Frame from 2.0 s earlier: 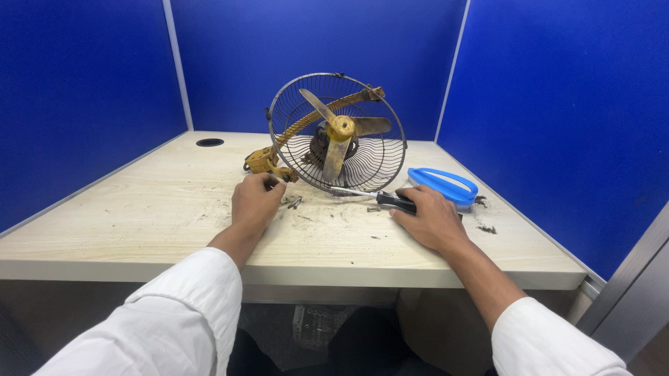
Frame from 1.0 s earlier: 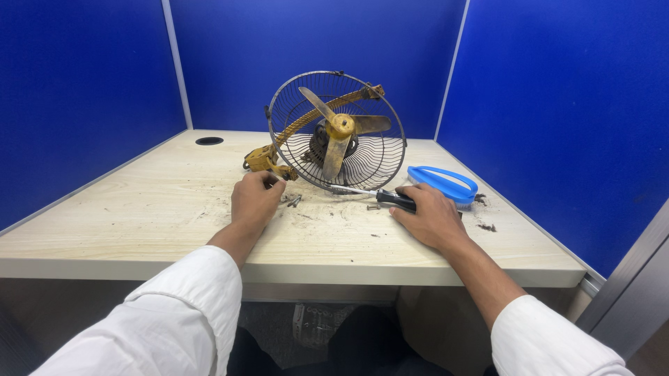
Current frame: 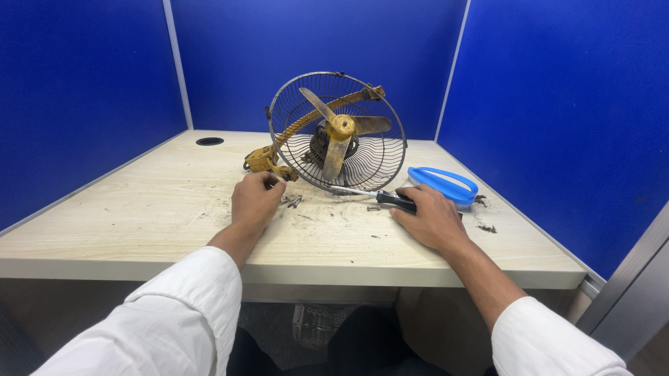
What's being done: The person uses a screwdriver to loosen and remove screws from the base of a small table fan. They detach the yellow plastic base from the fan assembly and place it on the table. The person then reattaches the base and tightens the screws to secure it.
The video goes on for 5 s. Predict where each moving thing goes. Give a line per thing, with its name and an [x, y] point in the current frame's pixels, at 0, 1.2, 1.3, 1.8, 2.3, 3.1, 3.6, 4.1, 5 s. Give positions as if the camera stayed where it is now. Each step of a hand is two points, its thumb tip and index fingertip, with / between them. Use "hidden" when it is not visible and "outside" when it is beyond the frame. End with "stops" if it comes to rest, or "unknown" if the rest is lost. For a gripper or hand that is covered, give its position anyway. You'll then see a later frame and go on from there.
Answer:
black-handled screwdriver: [385, 197] [384, 199] [383, 197] [373, 196] [350, 189] stops
left hand: [284, 184]/[280, 189] [293, 179]/[274, 163] [296, 180]/[277, 160] [298, 184]/[288, 160] [296, 177]/[294, 165] [288, 179]/[297, 165] [294, 181]/[297, 165] [291, 181]/[294, 165] [289, 175]/[285, 165]
right hand: [393, 213]/[401, 198] [400, 213]/[398, 196] [399, 210]/[398, 193] [394, 205]/[396, 194] [371, 194]/[371, 188] [372, 193]/[371, 189] [378, 187]/[374, 193] stops

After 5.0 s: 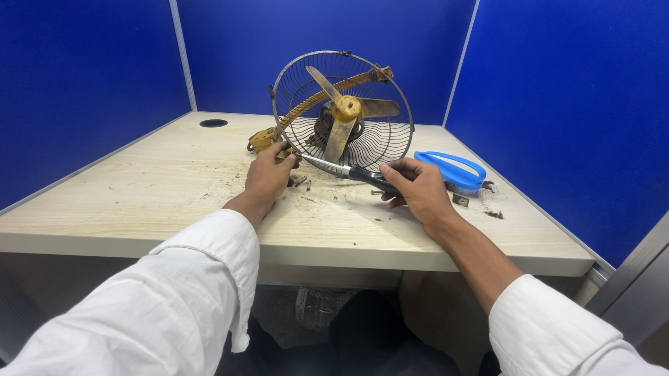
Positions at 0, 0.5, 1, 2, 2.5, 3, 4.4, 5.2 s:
black-handled screwdriver: [356, 173] [357, 173] [358, 176] [359, 175] [351, 169] [348, 168] [340, 166] [343, 168]
right hand: [382, 168]/[381, 173] [382, 168]/[381, 173] [385, 168]/[382, 175] [386, 168]/[384, 174] [379, 191]/[380, 168] [363, 160]/[376, 167] [361, 187]/[377, 165] [353, 176]/[379, 167]

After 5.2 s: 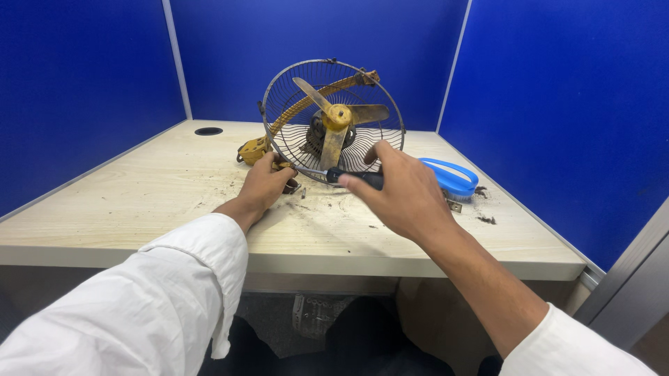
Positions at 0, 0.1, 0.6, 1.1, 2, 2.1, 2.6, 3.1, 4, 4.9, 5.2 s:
right hand: [345, 182]/[371, 173] [347, 202]/[361, 174] [352, 193]/[364, 176] [352, 187]/[370, 173] [358, 191]/[381, 179] [355, 181]/[382, 188] [356, 179]/[385, 183] [359, 179]/[385, 193] [362, 193]/[378, 167] [358, 194]/[385, 178] [358, 185]/[382, 198]

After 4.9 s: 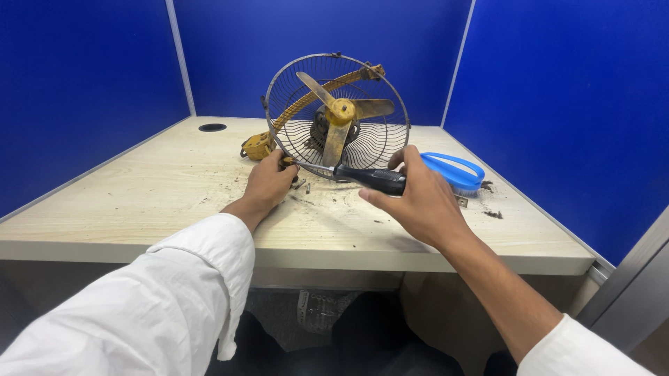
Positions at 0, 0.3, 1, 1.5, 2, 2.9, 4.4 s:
right hand: [361, 190]/[389, 173] [361, 180]/[386, 194] [362, 192]/[385, 174] [361, 193]/[383, 175] [363, 186]/[383, 181] [347, 200]/[373, 179] [359, 185]/[370, 179]

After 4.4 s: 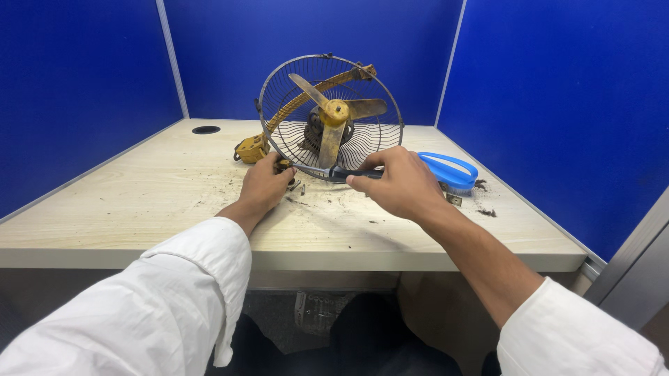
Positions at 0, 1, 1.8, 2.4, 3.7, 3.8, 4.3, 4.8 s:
right hand: [355, 185]/[365, 179] [349, 194]/[353, 179] [358, 182]/[367, 177] [352, 195]/[361, 172] [354, 192]/[359, 183] [351, 186]/[358, 184] [353, 186]/[350, 170] [358, 180]/[360, 183]

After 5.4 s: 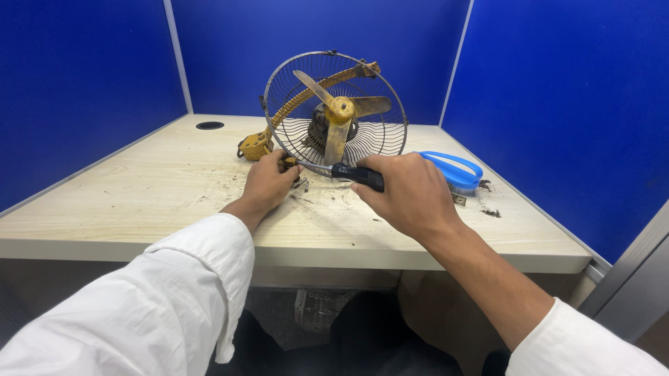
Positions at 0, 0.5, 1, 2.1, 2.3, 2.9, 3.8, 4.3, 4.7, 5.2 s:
right hand: [356, 188]/[361, 172] [365, 188]/[353, 154] [358, 180]/[360, 164] [365, 196]/[369, 171] [372, 203]/[369, 175] [358, 178]/[370, 167] [358, 171]/[369, 167] [358, 195]/[363, 168] [358, 191]/[376, 197] [357, 193]/[377, 190]

